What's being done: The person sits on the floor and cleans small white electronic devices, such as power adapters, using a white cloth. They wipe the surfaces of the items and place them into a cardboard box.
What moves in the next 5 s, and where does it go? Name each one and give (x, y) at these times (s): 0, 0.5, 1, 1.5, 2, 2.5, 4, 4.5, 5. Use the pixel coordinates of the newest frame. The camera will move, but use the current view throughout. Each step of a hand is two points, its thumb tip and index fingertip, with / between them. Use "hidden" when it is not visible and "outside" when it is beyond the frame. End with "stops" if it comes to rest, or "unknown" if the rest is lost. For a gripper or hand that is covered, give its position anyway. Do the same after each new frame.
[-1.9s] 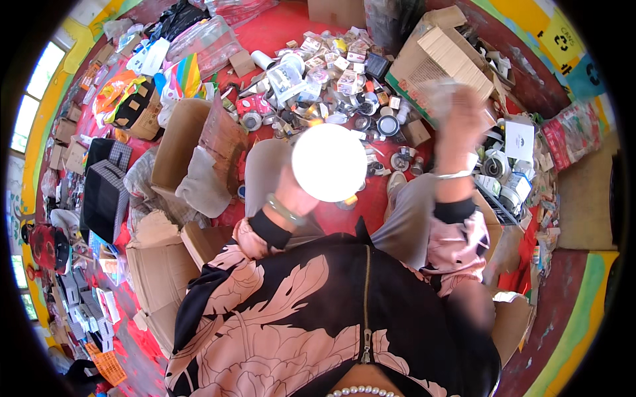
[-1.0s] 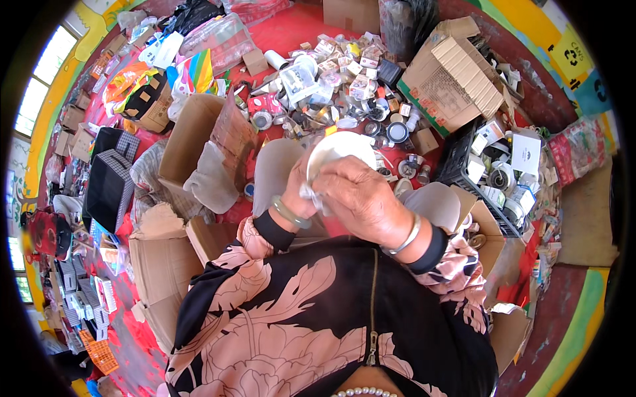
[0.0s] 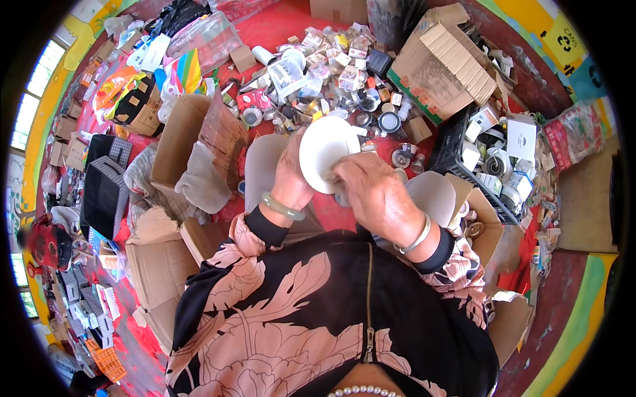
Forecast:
round white downlight: (329, 154) (340, 128) (369, 130) (370, 173) (350, 160) (365, 188) (356, 195) (349, 164) (370, 190)
white cleaning cloth: (341, 186) (348, 153) (401, 154) (398, 150) (383, 166) (385, 157) (381, 162) (382, 171) (380, 159)
left hand: (306, 138)/(321, 127) (324, 125)/(327, 122) (370, 155)/(355, 130) (355, 143)/(362, 142) (313, 135)/(339, 137) (352, 161)/(353, 167) (340, 161)/(346, 176) (310, 145)/(332, 147) (366, 165)/(363, 167)
right hand: (347, 179)/(342, 168) (364, 162)/(363, 145) (392, 146)/(400, 141) (384, 149)/(393, 141) (374, 166)/(385, 153) (377, 161)/(372, 146) (374, 169)/(364, 167) (378, 165)/(366, 167) (381, 170)/(384, 165)

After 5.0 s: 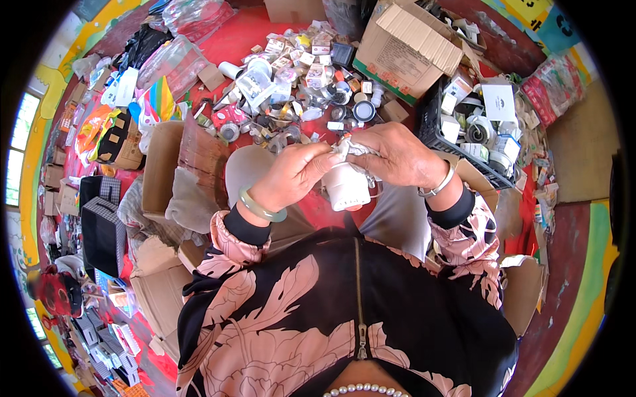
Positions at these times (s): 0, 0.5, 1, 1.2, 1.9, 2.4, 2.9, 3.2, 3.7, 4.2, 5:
round white downlight: (346, 182) (336, 187) (317, 162) (332, 170) (342, 187) (337, 178) (306, 146) (337, 166) (321, 152) (316, 129) (308, 141)
white cleaning cloth: (350, 149) (360, 158) (390, 150) (371, 163) (359, 166) (361, 172) (402, 144) (381, 145) (349, 168) (334, 162) (393, 136)
left hand: (336, 157)/(335, 160) (321, 154)/(321, 163) (276, 141)/(299, 140) (295, 153)/(312, 148) (330, 168)/(333, 166) (315, 161)/(318, 153) (281, 137)/(297, 124) (306, 148)/(322, 140) (292, 137)/(304, 129) (284, 119)/(296, 106) (280, 130)/(294, 119)
right hand: (352, 160)/(355, 154) (356, 164)/(349, 164) (388, 151)/(388, 142) (372, 165)/(371, 154) (356, 167)/(355, 157) (362, 169)/(358, 161) (411, 142)/(412, 133) (363, 148)/(371, 136) (353, 175)/(348, 165) (352, 167)/(346, 152) (403, 150)/(396, 139)

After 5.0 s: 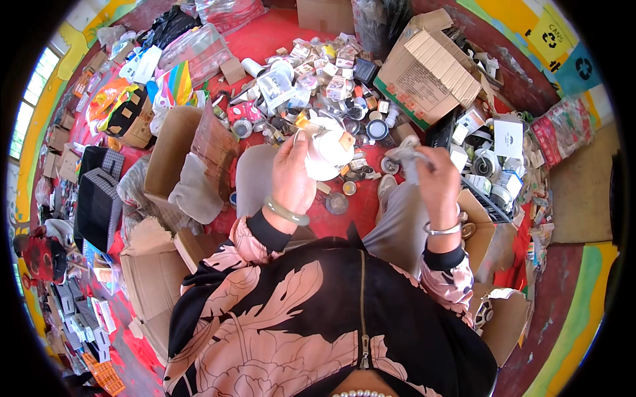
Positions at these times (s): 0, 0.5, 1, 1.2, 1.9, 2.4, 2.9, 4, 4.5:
round white downlight: (326, 149) (345, 157) (358, 178) (365, 179) (352, 182) (358, 190) (349, 183) (338, 179) (342, 172)
white cleaning cloth: (406, 156) (387, 156) (404, 155) (418, 139) (458, 128) (371, 164) (413, 151) (327, 184) (426, 151)
left hand: (300, 134)/(315, 126) (313, 140)/(332, 129) (351, 171)/(361, 146) (357, 187)/(369, 155) (341, 171)/(352, 156) (343, 173)/(352, 160) (332, 167)/(341, 160) (322, 158)/(336, 149) (324, 151)/(340, 148)
right hand: (414, 170)/(409, 159) (406, 165)/(402, 148) (430, 163)/(423, 146) (435, 154)/(432, 139) (457, 139)/(452, 120) (383, 178)/(372, 163) (430, 160)/(421, 149) (340, 198)/(339, 174) (433, 152)/(435, 141)

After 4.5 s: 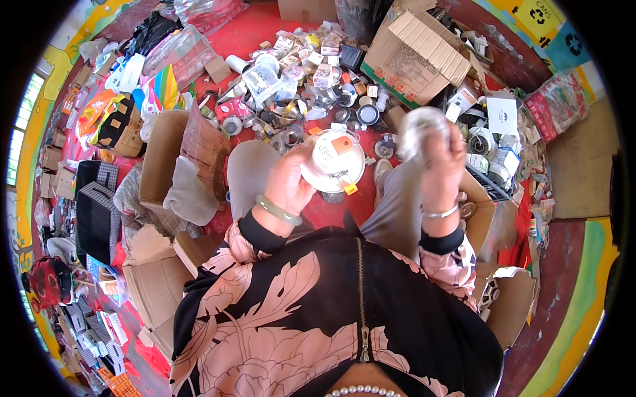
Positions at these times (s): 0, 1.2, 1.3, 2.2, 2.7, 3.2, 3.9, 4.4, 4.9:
round white downlight: (333, 161) (319, 131) (320, 129) (321, 144) (328, 151) (343, 179) (354, 195) (350, 191) (355, 202)
white cleaning cloth: (418, 133) (334, 155) (326, 161) (355, 152) (351, 194) (389, 171) (388, 171) (383, 189) (382, 179)
left hand: (313, 141)/(330, 137) (286, 127)/(302, 108) (289, 129)/(305, 111) (282, 131)/(304, 116) (281, 141)/(302, 124) (312, 155)/(331, 145) (334, 177)/(346, 166) (324, 168)/(339, 161) (342, 176)/(351, 173)
right hand: (426, 134)/(428, 122) (339, 177)/(335, 155) (335, 179)/(328, 160) (363, 160)/(354, 143) (360, 185)/(347, 174) (375, 166)/(366, 152) (380, 178)/(380, 167) (378, 184)/(370, 179) (374, 179)/(375, 173)

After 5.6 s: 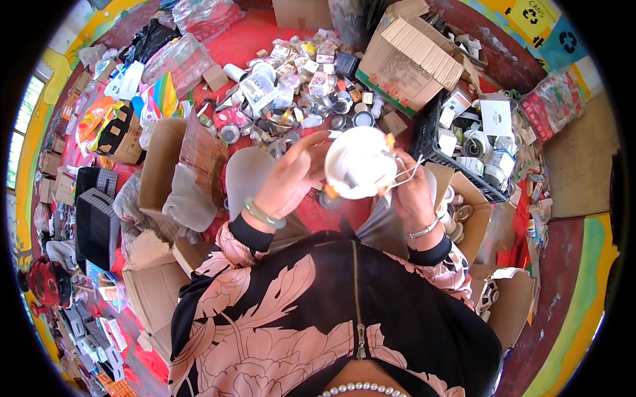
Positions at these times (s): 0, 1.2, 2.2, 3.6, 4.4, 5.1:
round white downlight: (360, 163) (339, 165) (343, 188) (325, 186) (325, 186) (346, 168)
white cleaning cloth: (392, 187) (371, 170) (363, 170) (360, 152) (359, 193) (380, 173)
left hand: (312, 160)/(330, 136) (300, 156)/(318, 146) (323, 164)/(331, 166) (302, 157)/(316, 165) (293, 145)/(320, 164) (312, 168)/(326, 163)
right hand: (391, 159)/(380, 154) (365, 174)/(361, 159) (367, 177)/(359, 169) (376, 168)/(372, 145) (354, 182)/(349, 185) (385, 161)/(373, 160)

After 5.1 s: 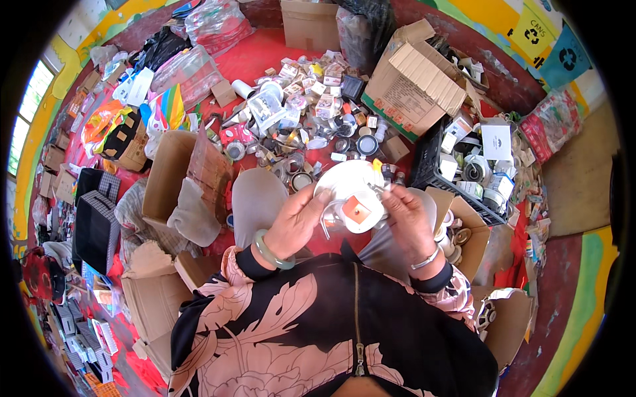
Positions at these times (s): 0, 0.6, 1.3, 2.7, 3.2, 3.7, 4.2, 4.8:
round white downlight: (354, 195) (351, 228) (354, 239) (340, 223) (333, 182) (340, 205) (340, 196) (326, 199)
white cleaning cloth: (386, 200) (369, 206) (357, 211) (368, 209) (349, 198) (360, 173) (327, 212) (374, 154)
left hand: (323, 194)/(335, 190) (338, 211)/(336, 215) (341, 211)/(342, 214) (321, 189)/(327, 194) (303, 192)/(328, 161) (330, 248)/(339, 166) (337, 252)/(339, 172) (313, 233)/(317, 162)
right hand: (391, 189)/(380, 188) (383, 219)/(370, 189) (362, 214)/(360, 207) (368, 211)/(367, 207) (360, 214)/(355, 198) (370, 188)/(368, 165) (335, 230)/(334, 220) (380, 160)/(380, 154)

